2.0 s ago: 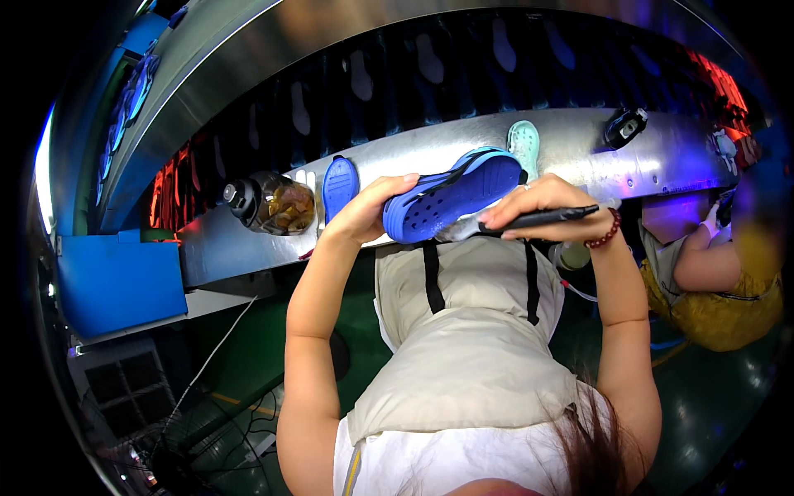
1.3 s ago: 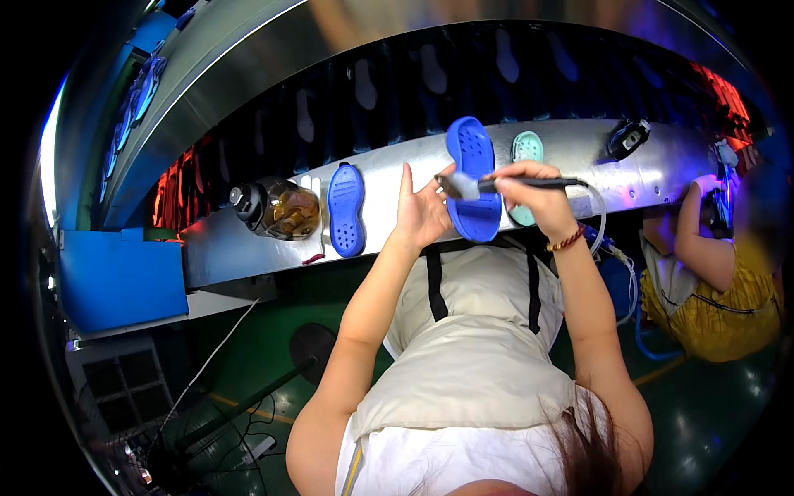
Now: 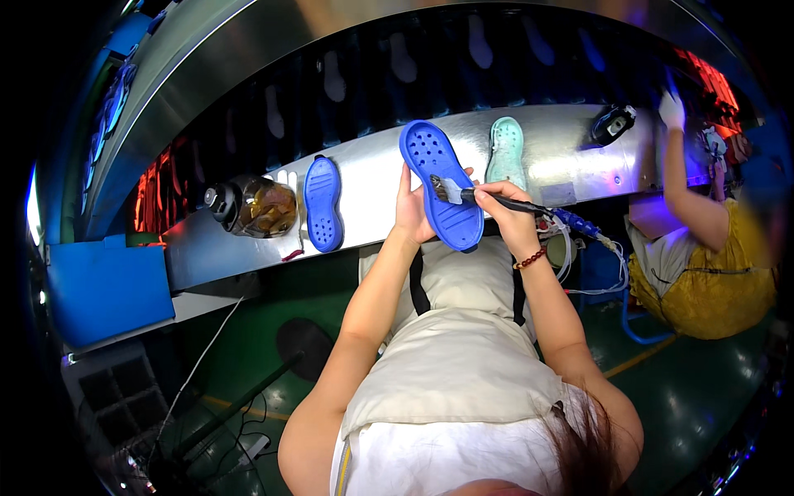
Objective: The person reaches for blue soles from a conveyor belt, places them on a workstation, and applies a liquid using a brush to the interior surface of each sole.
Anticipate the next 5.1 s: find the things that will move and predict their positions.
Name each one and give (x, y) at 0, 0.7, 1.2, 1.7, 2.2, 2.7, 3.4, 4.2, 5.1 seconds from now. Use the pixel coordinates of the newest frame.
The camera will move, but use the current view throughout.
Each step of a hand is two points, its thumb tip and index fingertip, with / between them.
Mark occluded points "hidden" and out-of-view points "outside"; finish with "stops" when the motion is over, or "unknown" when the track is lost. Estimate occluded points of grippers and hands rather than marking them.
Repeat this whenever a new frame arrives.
black-handled glue brush: (490, 198) (471, 200) (493, 208) (463, 221) (471, 220) (501, 253) (501, 204) (482, 132) (529, 176)
blue shoe sole: (440, 186) (407, 175) (384, 161) (405, 146) (399, 130) (448, 196) (430, 198) (425, 172) (147, 39)
left hand: (404, 163)/(460, 161) (343, 159)/(415, 132) (322, 148)/(398, 122) (358, 160)/(410, 132) (350, 138)/(399, 117) (415, 164)/(448, 169) (401, 175)/(428, 171) (405, 168)/(417, 154) (125, 108)/(150, 53)
right hand: (480, 194)/(477, 190) (459, 221)/(452, 204) (484, 224)/(474, 205) (465, 227)/(457, 213) (465, 230)/(456, 216) (485, 266)/(470, 253) (483, 222)/(475, 210) (477, 108)/(474, 128) (546, 166)/(538, 169)

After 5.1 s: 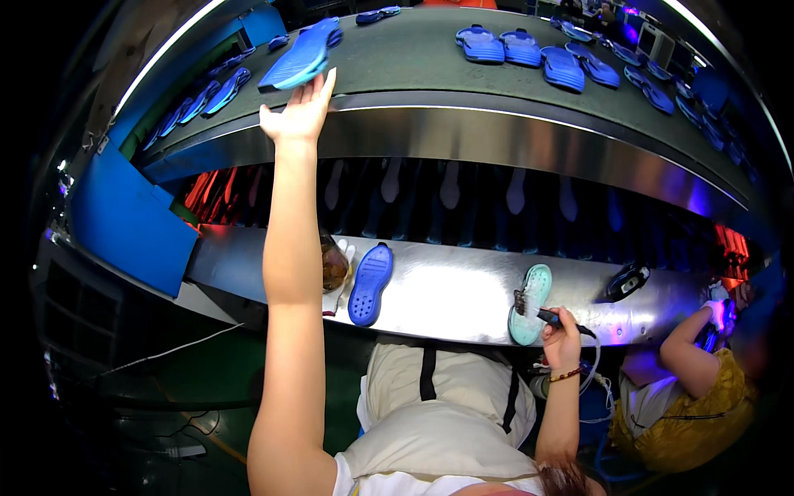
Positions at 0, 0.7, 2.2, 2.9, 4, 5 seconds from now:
black-handled glue brush: (548, 316) (546, 317) (541, 307) (491, 329) (507, 341) (500, 338)
blue shoe sole: (301, 56) (299, 83) stops
blue shoe sole: (480, 45) (480, 45) (474, 306) (460, 302) (448, 289) (480, 280)
left hand: (264, 102)/(304, 73) (464, 76)/(435, 40) (450, 298)/(486, 303) (430, 279)/(472, 284) (395, 269)/(468, 268) (448, 283)/(482, 284)
right hand: (564, 310)/(557, 312) (562, 314)/(555, 314) (545, 309)/(540, 297) (482, 328)/(481, 316) (492, 353)/(486, 340) (501, 337)/(493, 329)

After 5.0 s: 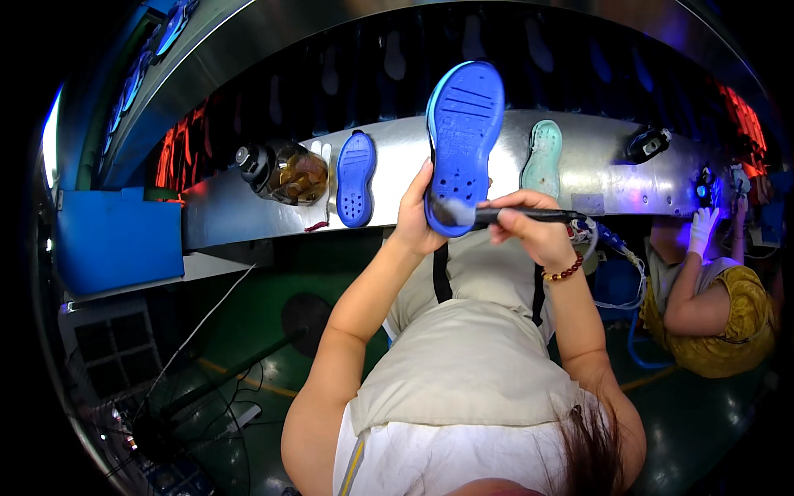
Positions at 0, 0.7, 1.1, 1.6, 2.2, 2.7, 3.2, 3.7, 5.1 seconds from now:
black-handled glue brush: (502, 216) (538, 232) (542, 201) (519, 189) (504, 251) (505, 212) (492, 225) (499, 222) (511, 194)
blue shoe sole: (463, 146) (476, 209) (456, 197) (447, 182) (431, 169) (426, 153) (447, 140) (449, 130) (474, 175)
left hand: (422, 158)/(468, 150) (449, 185)/(467, 200) (407, 165)/(441, 183) (404, 149)/(471, 152) (380, 147)/(448, 131) (379, 128)/(444, 117) (404, 147)/(449, 129) (401, 134)/(449, 122) (436, 161)/(471, 167)
right hand: (504, 215)/(491, 206) (525, 255)/(509, 241) (535, 219)/(523, 201) (505, 190)/(499, 183) (479, 263)/(471, 247) (503, 218)/(495, 204) (484, 228)/(477, 217) (491, 228)/(485, 213) (497, 191)/(490, 189)

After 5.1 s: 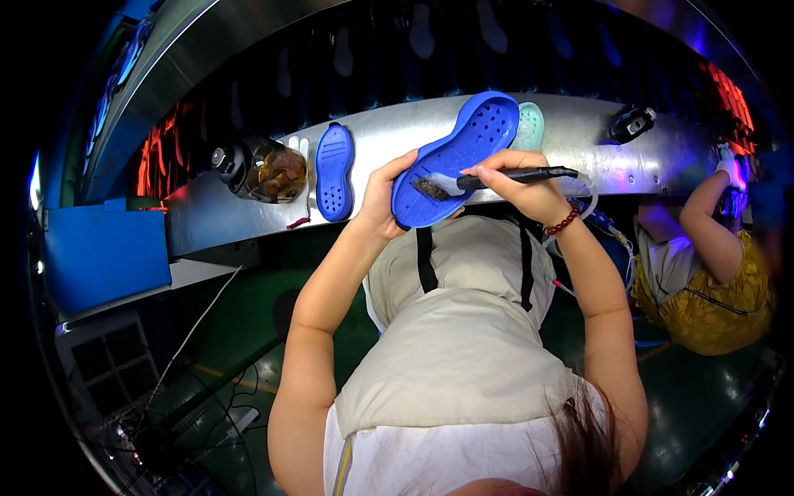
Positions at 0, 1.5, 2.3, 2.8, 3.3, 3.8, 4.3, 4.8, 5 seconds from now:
black-handled glue brush: (494, 179) (529, 164) (536, 164) (544, 164) (555, 150) (507, 156) (481, 139) (505, 149) (504, 186)
blue shoe sole: (454, 161) outside (161, 15) stops
blue shoe sole: hidden outside outside outside (329, 36) (458, 175) (459, 171) (446, 175) (445, 170)
left hand: (414, 149)/(450, 153) (140, 43)/outside outside outside (270, 121)/(340, 66) (402, 154)/(475, 152) (413, 150)/(460, 141) (391, 150)/(469, 152) (387, 143)/(456, 133)
right hand: (479, 177)/(471, 175) (561, 155)/(536, 153) (541, 170)/(536, 153) (550, 169)/(547, 154) (564, 156)/(559, 141) (511, 155)/(500, 145) (467, 142)/(463, 131) (495, 152)/(488, 138) (486, 198)/(474, 184)

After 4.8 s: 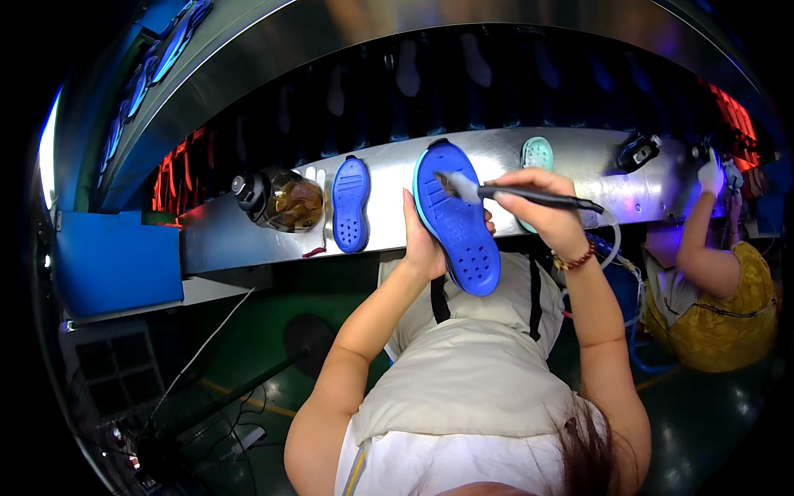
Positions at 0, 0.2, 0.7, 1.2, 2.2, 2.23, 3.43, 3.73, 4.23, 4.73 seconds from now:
black-handled glue brush: (511, 193) (509, 231) (504, 227) (510, 220) (530, 258) (532, 246) (505, 207) (502, 260) (494, 255) (520, 237)
blue shoe sole: (455, 217) (454, 213) (435, 189) (408, 172) (488, 210) (486, 213) (451, 210) (428, 207) (425, 197) (422, 189)
left hand: (403, 190)/(478, 193) (399, 184)/(465, 175) (370, 174)/(454, 159) (343, 160)/(424, 138) (445, 194)/(470, 210) (446, 196)/(469, 211) (401, 174)/(465, 171) (379, 175)/(446, 164) (371, 172)/(436, 156) (365, 162)/(436, 154)
right hand: (502, 197)/(495, 182) (492, 244)/(480, 229) (491, 242)/(484, 224) (506, 232)/(499, 215) (516, 280)/(503, 265) (514, 276)/(502, 262) (489, 214)/(485, 203) (487, 264)/(483, 254) (483, 264)/(474, 247) (497, 257)/(487, 241)

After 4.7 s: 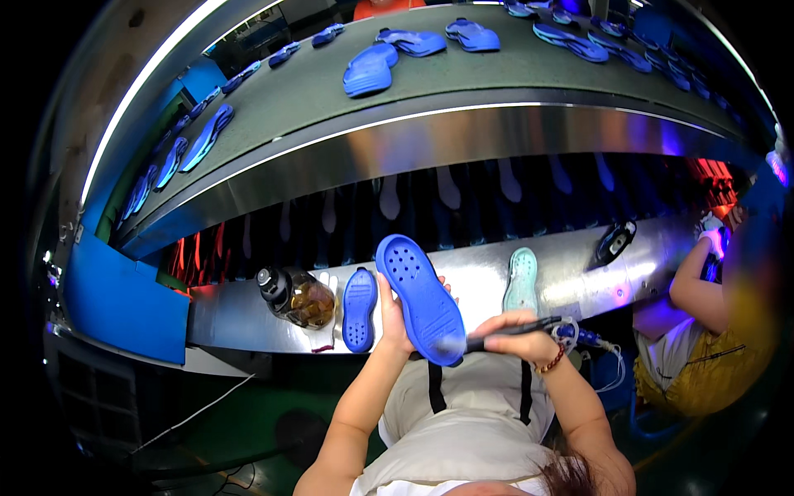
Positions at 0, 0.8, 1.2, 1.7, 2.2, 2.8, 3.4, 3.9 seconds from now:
black-handled glue brush: (502, 334) (486, 324) (494, 361) (511, 348) (510, 314) (536, 303) (532, 310) (519, 302)
blue shoe sole: (422, 299) (438, 267) (442, 271) (471, 324) (463, 310) (368, 212) (265, 107) (265, 107)
blue shoe sole: (370, 69) (370, 69) (370, 69) (370, 69) (370, 69) (370, 69) (370, 69) (355, 60)
left hand: (375, 275)/(433, 270) (401, 276)/(440, 261) (406, 270)/(446, 262) (453, 302)/(469, 309) (437, 296)/(461, 302) (315, 229)/(360, 203) (308, 80)/(290, 83) (341, 73)/(324, 70)
right hand: (484, 352)/(475, 339) (484, 337)/(477, 325) (481, 368)/(471, 356) (502, 361)/(489, 354) (497, 326)/(489, 314) (538, 304)/(528, 302) (534, 304)/(524, 302) (520, 297)/(510, 295)

